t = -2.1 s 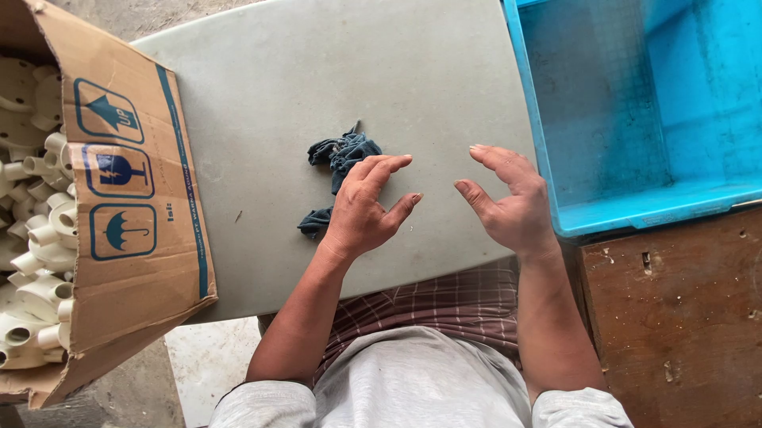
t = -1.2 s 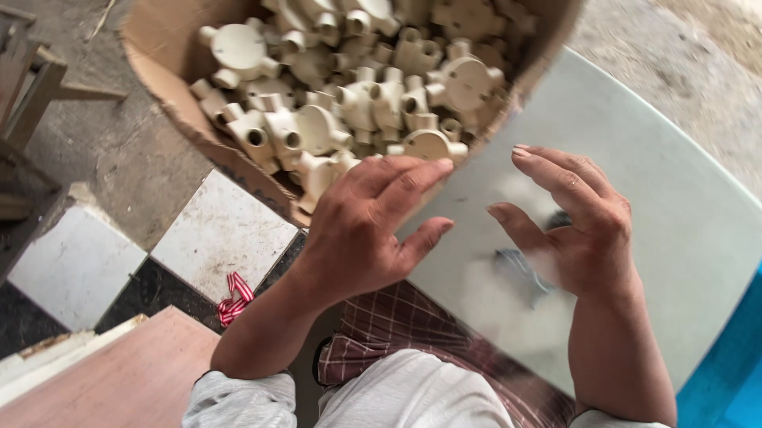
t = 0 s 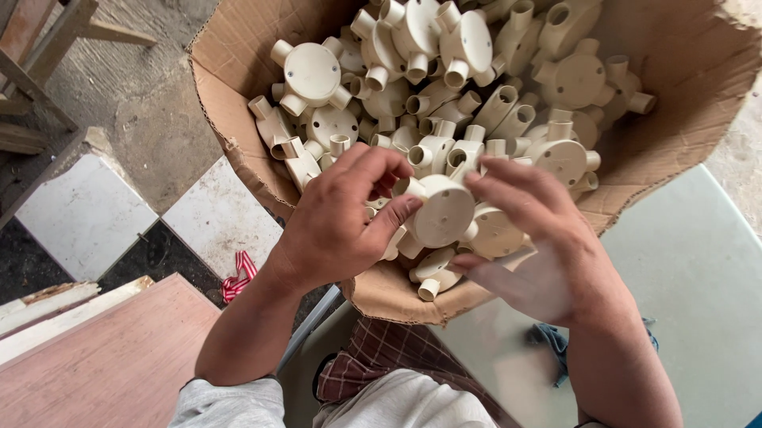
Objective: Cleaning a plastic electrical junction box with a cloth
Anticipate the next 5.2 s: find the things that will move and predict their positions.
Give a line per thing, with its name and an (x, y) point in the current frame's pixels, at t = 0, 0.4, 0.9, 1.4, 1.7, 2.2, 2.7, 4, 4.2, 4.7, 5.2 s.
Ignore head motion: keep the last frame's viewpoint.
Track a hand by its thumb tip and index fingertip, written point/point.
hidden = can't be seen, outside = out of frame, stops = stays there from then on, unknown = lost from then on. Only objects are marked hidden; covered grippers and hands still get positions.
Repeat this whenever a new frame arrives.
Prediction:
cream four-way plastic junction box: (441, 212) (579, 311) outside outside (709, 384) (699, 352) (675, 353) (678, 349) (674, 348) (685, 344) (679, 348)
dark blue cloth: (557, 345) (557, 345) (557, 345) (557, 345) (557, 345) (557, 345) (651, 354) (640, 335) (653, 335) (648, 337) (660, 331)
left hand: (413, 199)/(407, 177) (537, 280)/(523, 249) (657, 415)/(658, 371) outside/(742, 370) (655, 393)/(714, 346) (655, 367)/(703, 310) (639, 368)/(687, 319) (633, 365)/(684, 328) (625, 360)/(680, 326) (652, 360)/(680, 321) (628, 356)/(685, 327)
right hand: (457, 270)/(469, 178) (562, 334)/(613, 292) outside/(720, 426) outside/(757, 421) (672, 394)/(719, 376) (631, 377)/(715, 347) (694, 388)/(714, 375) (671, 355)/(686, 345) (682, 355)/(698, 348) (676, 357)/(690, 352) (689, 356)/(699, 349)

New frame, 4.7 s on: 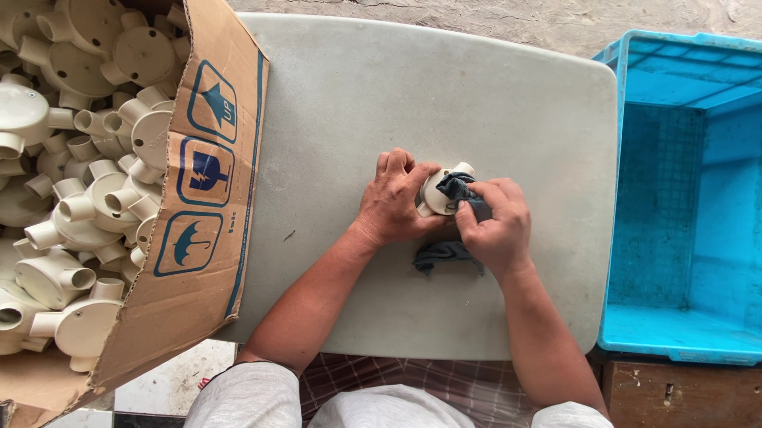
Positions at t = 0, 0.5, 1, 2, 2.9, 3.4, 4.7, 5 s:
dark blue cloth: (464, 197) (464, 186) (445, 199) (446, 201) (440, 212) (441, 209) (446, 207) (434, 218)
left hand: (450, 223)/(436, 174) (432, 237)/(441, 175) (440, 234)/(440, 170) (436, 235)/(436, 169) (435, 236)/(447, 164) (433, 244)/(449, 179) (431, 238)/(443, 167) (428, 233)/(441, 168)
right hand: (465, 204)/(468, 191) (469, 195)/(472, 183) (442, 201)/(447, 192) (443, 207)/(450, 198) (437, 216)/(443, 207) (441, 209)/(447, 203) (445, 209)/(452, 206) (433, 219)/(440, 216)

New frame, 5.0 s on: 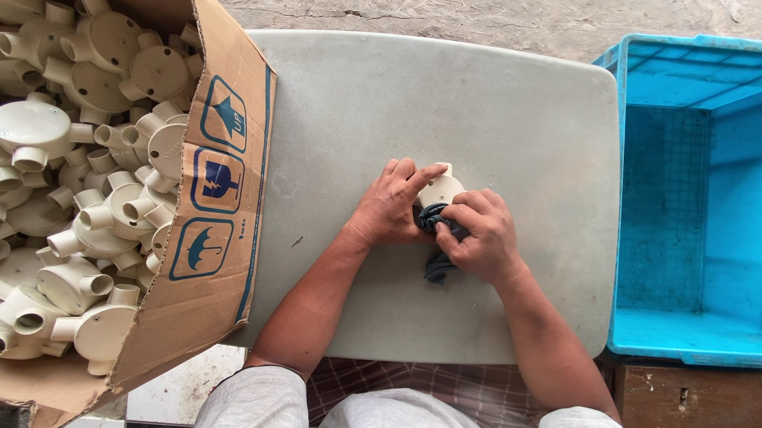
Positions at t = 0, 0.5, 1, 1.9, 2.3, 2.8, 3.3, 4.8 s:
dark blue cloth: (438, 221) (464, 197) (460, 196) (464, 193) (458, 197) (441, 214) (459, 196) (463, 198)
left hand: (433, 235)/(444, 171) (427, 240)/(443, 178) (433, 243)/(448, 177) (426, 239)/(444, 181) (444, 251)/(451, 179) (445, 237)/(449, 165) (423, 241)/(441, 181) (436, 246)/(447, 177)
right hand: (437, 222)/(444, 219) (465, 197)/(469, 194) (459, 200)/(462, 193) (468, 195)/(466, 179) (462, 201)/(460, 190) (444, 217)/(444, 205) (459, 201)/(460, 187) (465, 203)/(466, 191)

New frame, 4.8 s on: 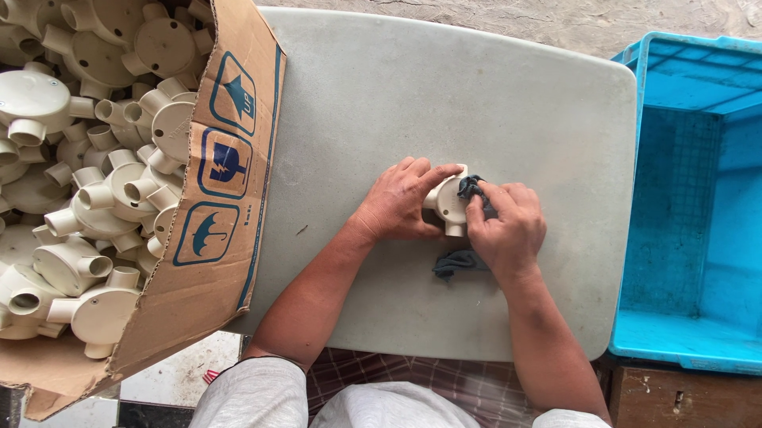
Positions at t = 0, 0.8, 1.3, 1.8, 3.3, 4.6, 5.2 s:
cream four-way plastic junction box: (455, 200) (449, 200) (458, 195) (451, 192) (449, 189) (442, 175) (446, 177)
dark blue cloth: (475, 194) (461, 191) (483, 187) (476, 186) (488, 203) (474, 203) (469, 212)
left hand: (444, 241)/(459, 171) (429, 238)/(452, 169) (451, 243)/(442, 175) (441, 237)/(457, 165) (441, 229)/(461, 170) (433, 221)/(464, 172) (448, 220)/(470, 170)
right hand: (477, 198)/(478, 186) (460, 193)/(463, 184) (475, 189)/(483, 184) (476, 188)/(478, 177) (479, 206)/(492, 202) (465, 204)/(468, 197) (467, 215)/(464, 210)

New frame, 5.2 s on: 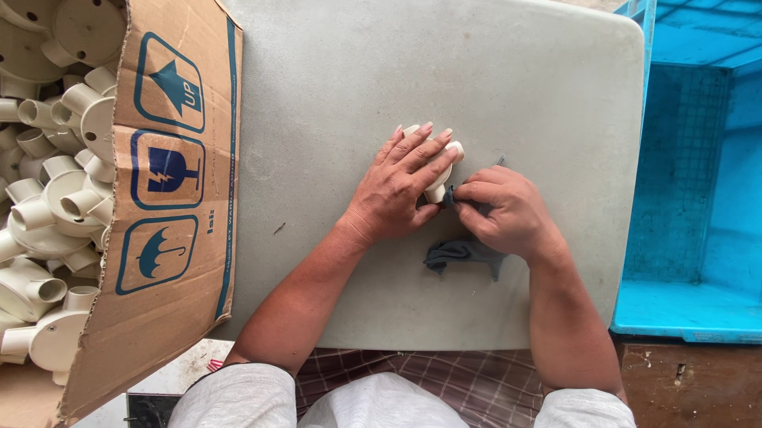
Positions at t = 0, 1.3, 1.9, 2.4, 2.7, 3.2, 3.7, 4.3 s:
dark blue cloth: (460, 200) (459, 203) (462, 194) (462, 196) (460, 193) (458, 183) (484, 184) (492, 191)
left hand: (438, 208)/(459, 153) (440, 204)/(454, 159) (438, 205)/(454, 157) (436, 201)/(453, 157) (433, 200)/(453, 156) (445, 204)/(449, 162) (428, 207)/(442, 173) (430, 199)/(450, 179)
right hand: (457, 204)/(454, 198) (456, 207)/(454, 201) (459, 198)/(458, 192) (462, 202)/(458, 196) (463, 201)/(455, 191) (452, 191)/(455, 184) (470, 182)/(472, 164) (478, 182)/(486, 167)

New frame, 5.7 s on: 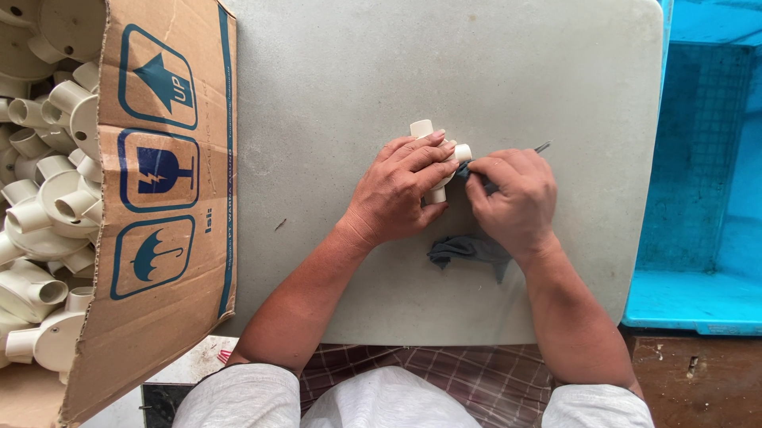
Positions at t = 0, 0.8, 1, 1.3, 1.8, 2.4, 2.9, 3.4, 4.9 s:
dark blue cloth: (474, 177) (474, 173) (482, 186) (483, 183) (472, 193) (473, 201) (474, 182) (486, 179) (481, 192)
left hand: (441, 207)/(457, 167) (449, 206)/(453, 176) (438, 202)/(452, 180) (429, 192)/(447, 184) (444, 197)/(452, 174) (439, 201)/(451, 183) (444, 194)/(457, 165) (450, 204)/(455, 176) (449, 208)/(460, 178)
right hand: (473, 169)/(472, 169) (462, 175)/(466, 169) (465, 182)/(471, 178) (466, 175)/(470, 167) (456, 187)/(456, 182) (462, 199)/(460, 195) (456, 176)/(464, 176) (480, 169)/(483, 177) (462, 186)/(466, 183)

